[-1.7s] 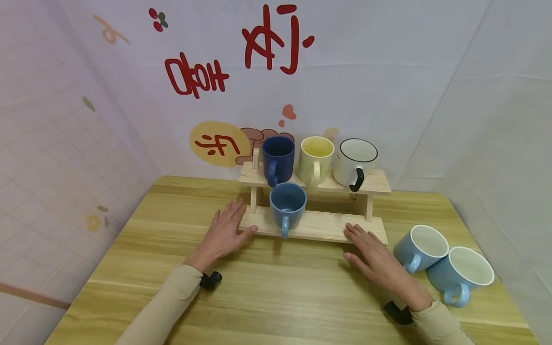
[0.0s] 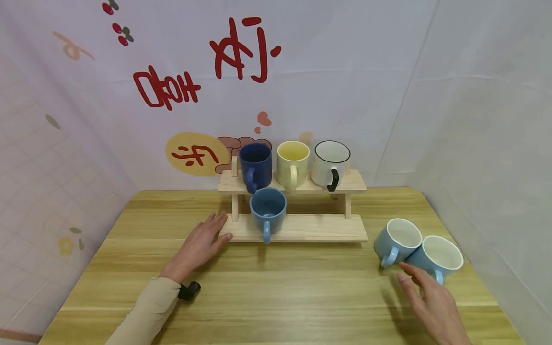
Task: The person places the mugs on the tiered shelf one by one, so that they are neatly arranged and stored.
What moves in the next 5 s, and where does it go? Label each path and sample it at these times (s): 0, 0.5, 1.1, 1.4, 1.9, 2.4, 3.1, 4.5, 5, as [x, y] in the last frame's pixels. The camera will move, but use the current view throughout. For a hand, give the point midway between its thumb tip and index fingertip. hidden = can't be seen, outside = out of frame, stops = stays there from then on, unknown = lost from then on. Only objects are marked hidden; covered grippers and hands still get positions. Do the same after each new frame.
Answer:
small light blue mug with white interior: [398, 241] [398, 241] [397, 240] [398, 237] [400, 233] [388, 230] [368, 225] [318, 219] [309, 216]
right hand: [403, 272] [398, 262] [392, 257] [395, 258] [398, 257] [391, 258] [372, 257] [322, 247] [311, 241]

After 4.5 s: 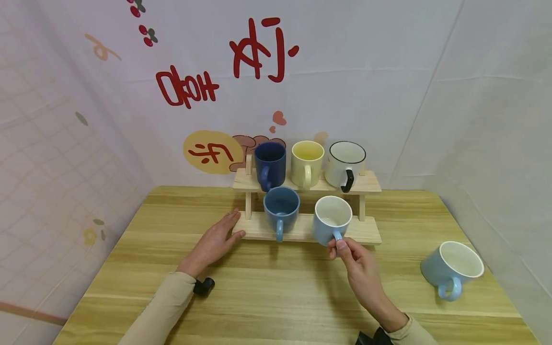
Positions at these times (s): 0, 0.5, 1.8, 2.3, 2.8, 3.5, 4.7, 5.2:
small light blue mug with white interior: [332, 219] [323, 216] [317, 212] stops
right hand: [335, 247] [324, 240] [316, 234] [316, 231] [335, 237] [400, 257] [485, 290] [462, 291]

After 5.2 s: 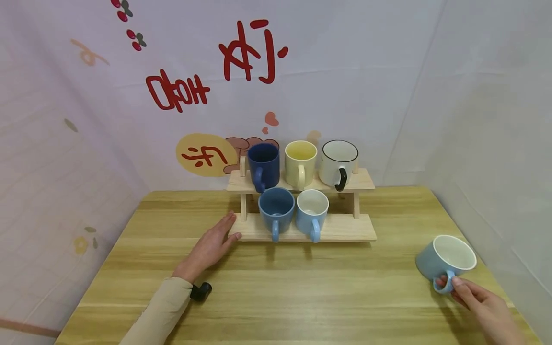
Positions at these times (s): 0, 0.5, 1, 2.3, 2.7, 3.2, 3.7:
large light blue mug with white interior: [446, 261] [444, 260] [447, 250] [401, 223] [382, 219] [363, 217] [350, 216]
right hand: [456, 284] [443, 282] [456, 274] [415, 253] [397, 248] [376, 241] [363, 238]

